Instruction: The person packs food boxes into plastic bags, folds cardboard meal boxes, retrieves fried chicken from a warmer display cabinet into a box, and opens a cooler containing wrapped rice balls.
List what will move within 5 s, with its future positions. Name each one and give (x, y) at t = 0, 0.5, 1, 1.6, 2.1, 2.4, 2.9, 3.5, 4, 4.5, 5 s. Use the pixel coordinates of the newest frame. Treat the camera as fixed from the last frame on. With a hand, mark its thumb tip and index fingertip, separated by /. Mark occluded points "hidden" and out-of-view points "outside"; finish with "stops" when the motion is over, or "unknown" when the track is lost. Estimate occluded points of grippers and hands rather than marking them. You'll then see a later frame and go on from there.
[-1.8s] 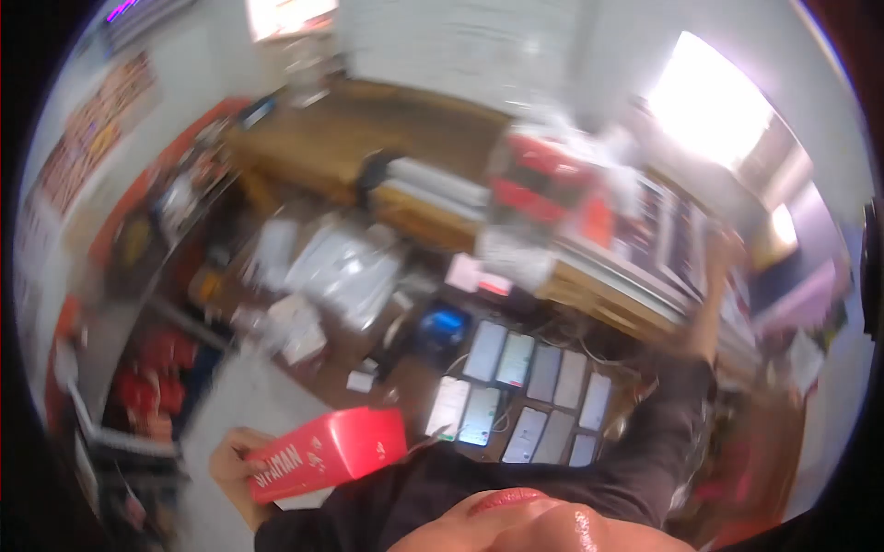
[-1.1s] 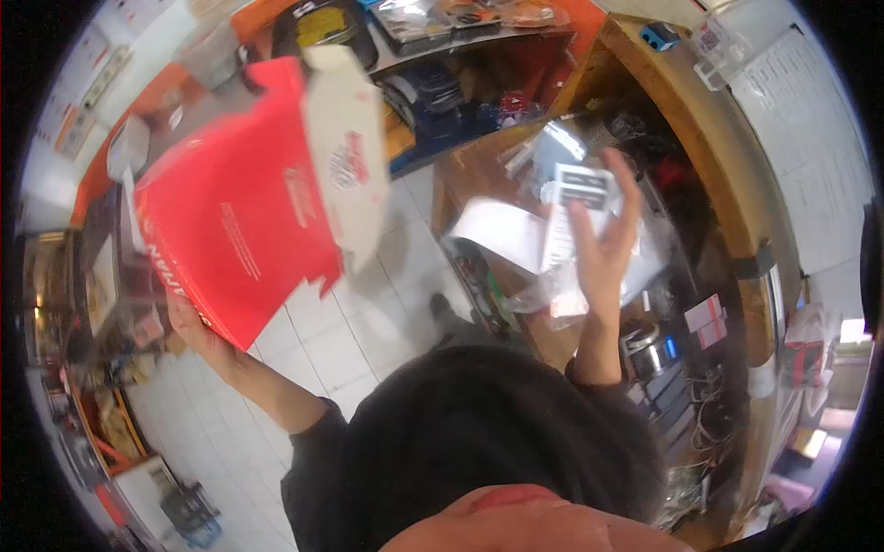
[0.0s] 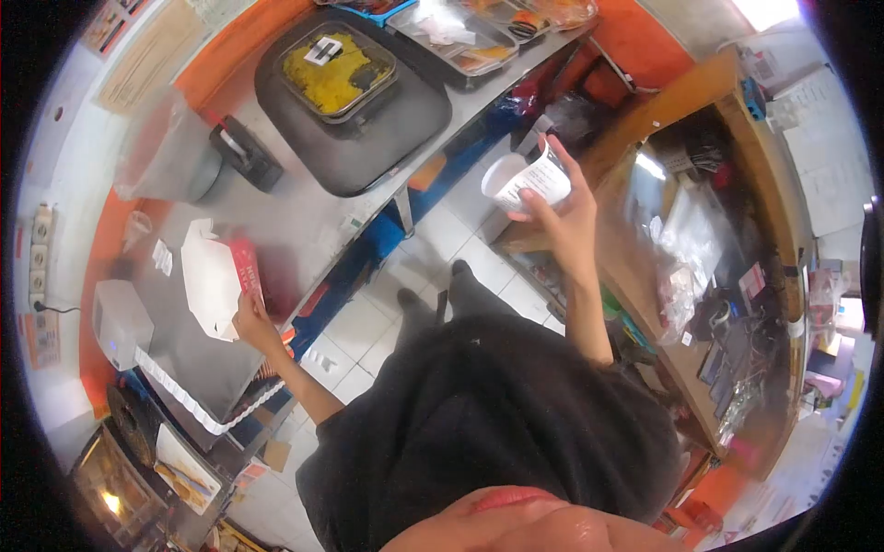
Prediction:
red cardboard meal box: (224, 280) (234, 271) (232, 277) (230, 284) (230, 284) (230, 284) (230, 284) (230, 284) (230, 284) (230, 284) (252, 379)
red cardboard meal box: hidden hidden (216, 246) (331, 425) (359, 401) (323, 423) (319, 398) (341, 371) (275, 376) (151, 339) (173, 326)
white paper receipt: (528, 181) (586, 107) hidden hidden hidden hidden hidden hidden hidden hidden hidden
left hand: (257, 295)/(252, 292) (245, 279)/(242, 277) (253, 331)/(247, 316) (336, 493)/(332, 481) (389, 449)/(387, 441) (366, 448)/(354, 446) (346, 499)/(335, 468) (357, 453)/(329, 435) (265, 432)/(256, 425) (159, 365)/(152, 368) (244, 448)/(239, 434)
right hand: (524, 191)/(554, 137) (586, 99)/(580, 95) (337, 177)/(320, 144) (284, 453)/(264, 448) (375, 453)/(366, 447) (331, 467)/(310, 451) (316, 424)/(305, 408) (318, 461)/(319, 463) (246, 415)/(244, 422) (271, 236)/(275, 225) (242, 421)/(233, 379)

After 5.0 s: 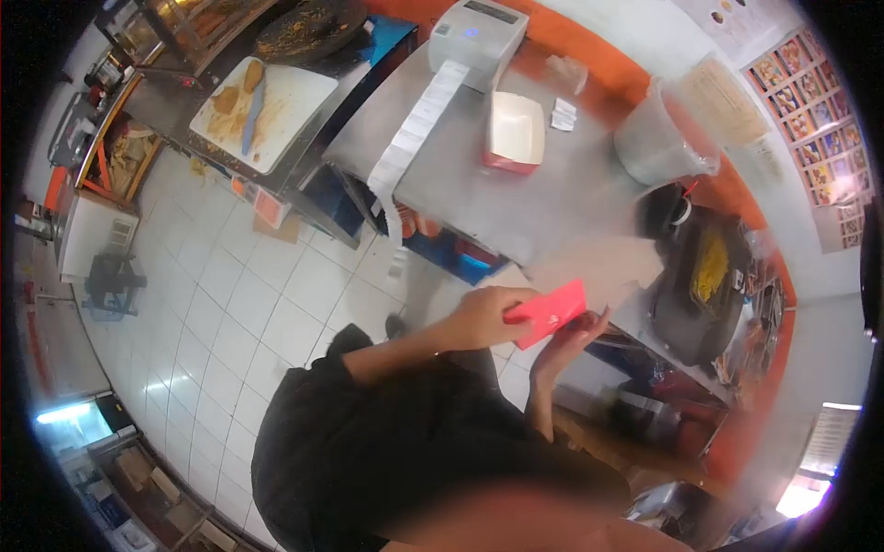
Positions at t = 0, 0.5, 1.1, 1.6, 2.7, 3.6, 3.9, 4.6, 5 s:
red cardboard meal box: (566, 301) (432, 352) (439, 303) (440, 304) (516, 253) (497, 239) (490, 188) (474, 172) (474, 172)
red cardboard meal box: (514, 132) (514, 132) (514, 132) (514, 132) (514, 132) (510, 128) (512, 99) (367, 92) hidden
left hand: (533, 325)/(535, 308) (406, 361)/(414, 361) (405, 351)/(406, 329) (391, 341)/(388, 314) (500, 239)/(491, 210) (475, 228)/(469, 206) (445, 184)/(439, 167) (238, 183)/(251, 174) (130, 191)/(140, 188)
right hand: (588, 332)/(605, 303) (437, 360)/(437, 352) (463, 348)/(468, 321) (484, 339)/(507, 320) (538, 229)/(512, 215) (526, 167)/(518, 164) (499, 140)/(491, 136) (331, 102)/(333, 99) (172, 58)/(180, 56)

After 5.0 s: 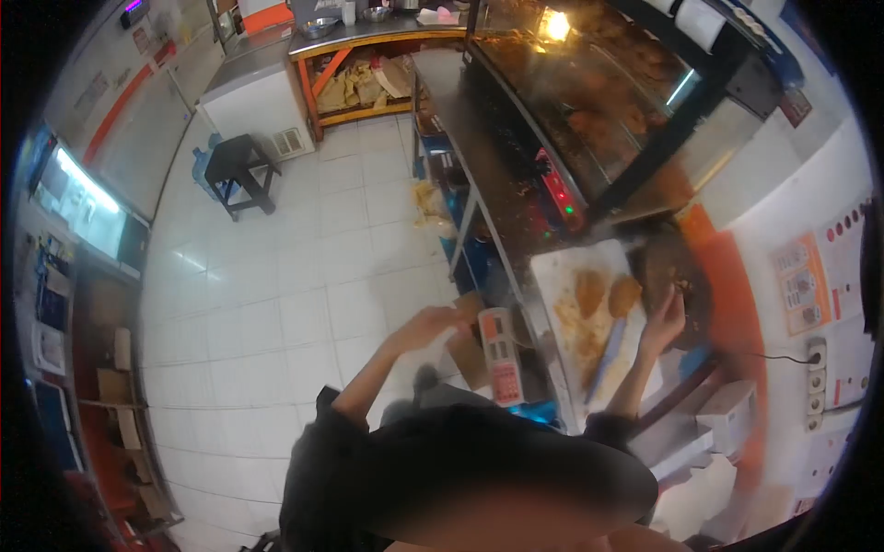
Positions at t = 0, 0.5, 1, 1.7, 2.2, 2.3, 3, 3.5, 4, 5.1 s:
left hand: (456, 321)/(467, 324) (397, 178)/(403, 180) (449, 243)/(445, 247) (475, 272)/(484, 266) (474, 260)/(483, 255) (474, 260)/(483, 255) (461, 261)/(471, 262) (434, 227)/(459, 221) (431, 216)/(428, 219) (466, 241)/(458, 240)
right hand: (671, 287)/(668, 283) (615, 156)/(652, 175) (449, 260)/(454, 258) (431, 291)/(436, 289) (492, 279)/(496, 283) (490, 283)/(494, 287) (481, 274)/(479, 274) (461, 235)/(458, 236) (427, 217)/(434, 228) (461, 252)/(461, 253)

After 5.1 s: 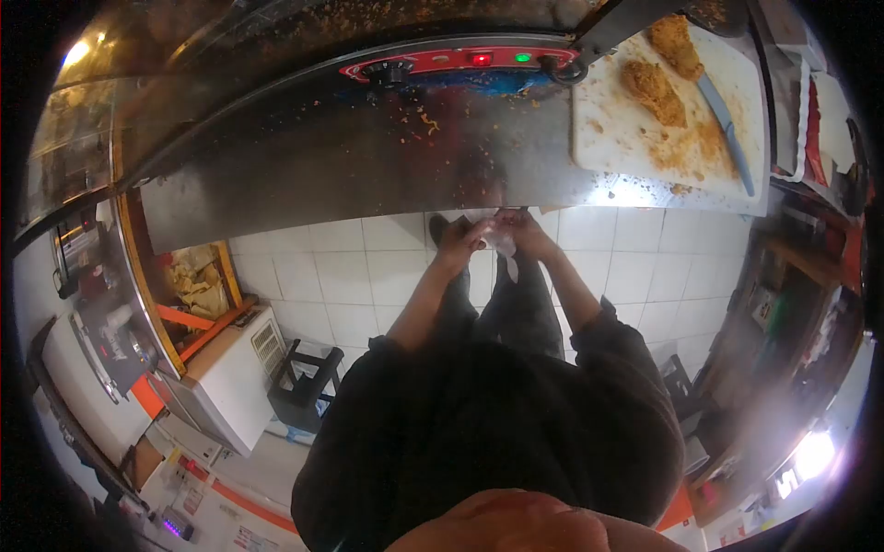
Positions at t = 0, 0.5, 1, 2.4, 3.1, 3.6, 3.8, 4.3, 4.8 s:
sliding glass warmer door: outside outside outside outside outside hidden outside (57, 146) (57, 146)
left hand: (485, 221)/(478, 231) (435, 245)/(431, 244) (453, 280)/(458, 275) unknown
right hand: (494, 225)/(491, 220) (512, 175)/(515, 168) (498, 287)/(501, 282) (646, 243)/(732, 236) (738, 235)/(796, 248) (764, 149)/(750, 120) (830, 391)/(853, 180) (679, 474)/(780, 192) unknown

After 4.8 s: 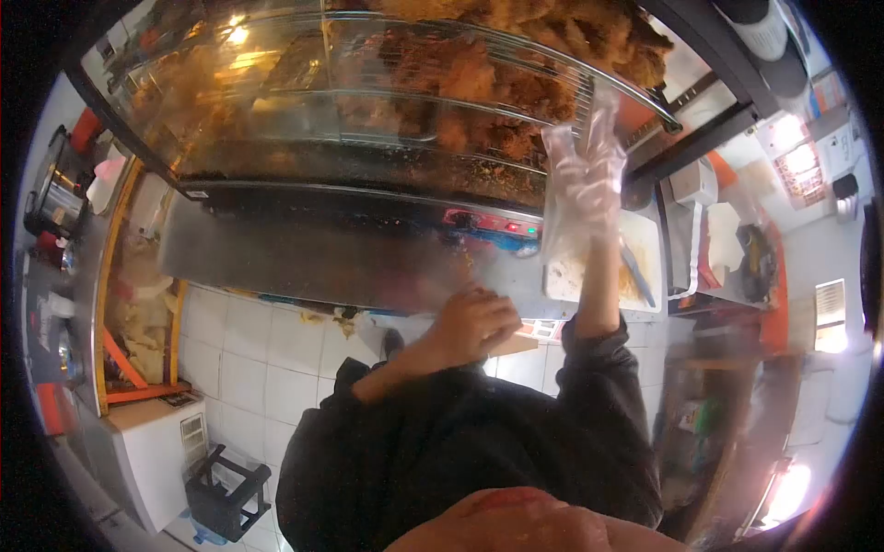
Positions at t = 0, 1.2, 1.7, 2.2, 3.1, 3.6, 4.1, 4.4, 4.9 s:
sliding glass warmer door: (256, 97) (256, 97) (256, 97) (256, 97) (256, 97) (256, 97) (256, 97) (256, 97) (307, 68)
metal tongs: hidden (498, 128) (498, 128) hidden hidden (497, 118) (480, 66) (481, 66) (550, 125)
left hand: (513, 328)/(513, 321) (393, 287)/(395, 288) (360, 306)/(366, 309) (366, 314)/(369, 316) (380, 321)/(382, 314) (384, 323)/(386, 315) (379, 326)/(382, 328) (360, 325)/(363, 328) (412, 126)/(414, 86)
right hand: (593, 149)/(637, 131) (569, 104)/(573, 73) (583, 84)/(588, 60) (567, 101)/(567, 79) (557, 111)/(558, 88) (539, 112)/(506, 85) (481, 64)/(447, 43) (509, 87)/(474, 63) (578, 163)/(558, 136)

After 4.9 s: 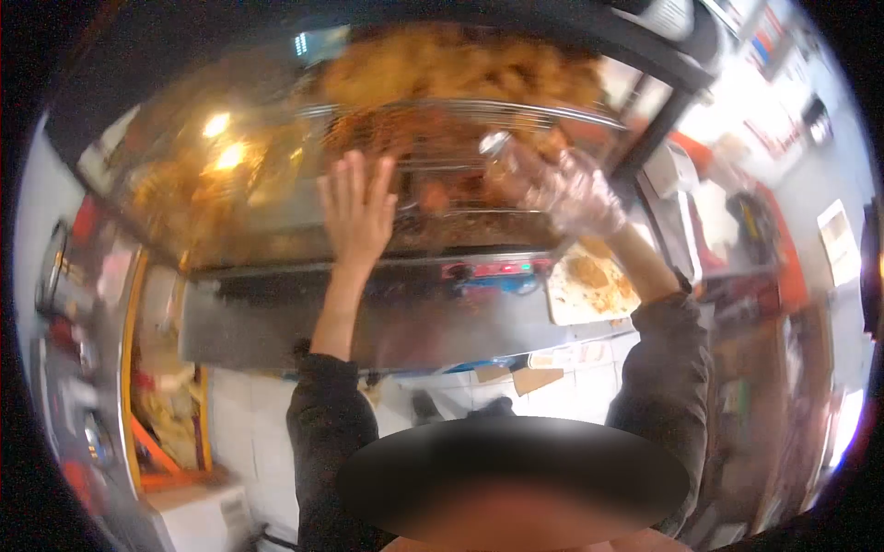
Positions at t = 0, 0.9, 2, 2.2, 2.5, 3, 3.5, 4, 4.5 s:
sliding glass warmer door: (290, 159) (282, 166) (301, 181) (374, 170) (407, 163) hidden hidden hidden hidden
fried chicken piece: (550, 145) (665, 217) (642, 155) (639, 152) (675, 168) (742, 226) (713, 244) stops
left hand: (391, 198)/(384, 163) (400, 162)/(369, 134) (449, 162)/(397, 136) (523, 168)/(485, 136) (577, 172)/(551, 141) (607, 244)/(586, 224) (627, 252)/(603, 244) (628, 279)/(607, 274) (698, 271)/(686, 254)
right hand: (544, 194)/(518, 176) (665, 215)/(671, 203) (624, 151)/(645, 139) (626, 143)/(647, 131) (673, 161)/(668, 149) (740, 230)/(738, 225) (720, 245)/(723, 232) (722, 196)/(721, 188) (702, 220)/(703, 206)

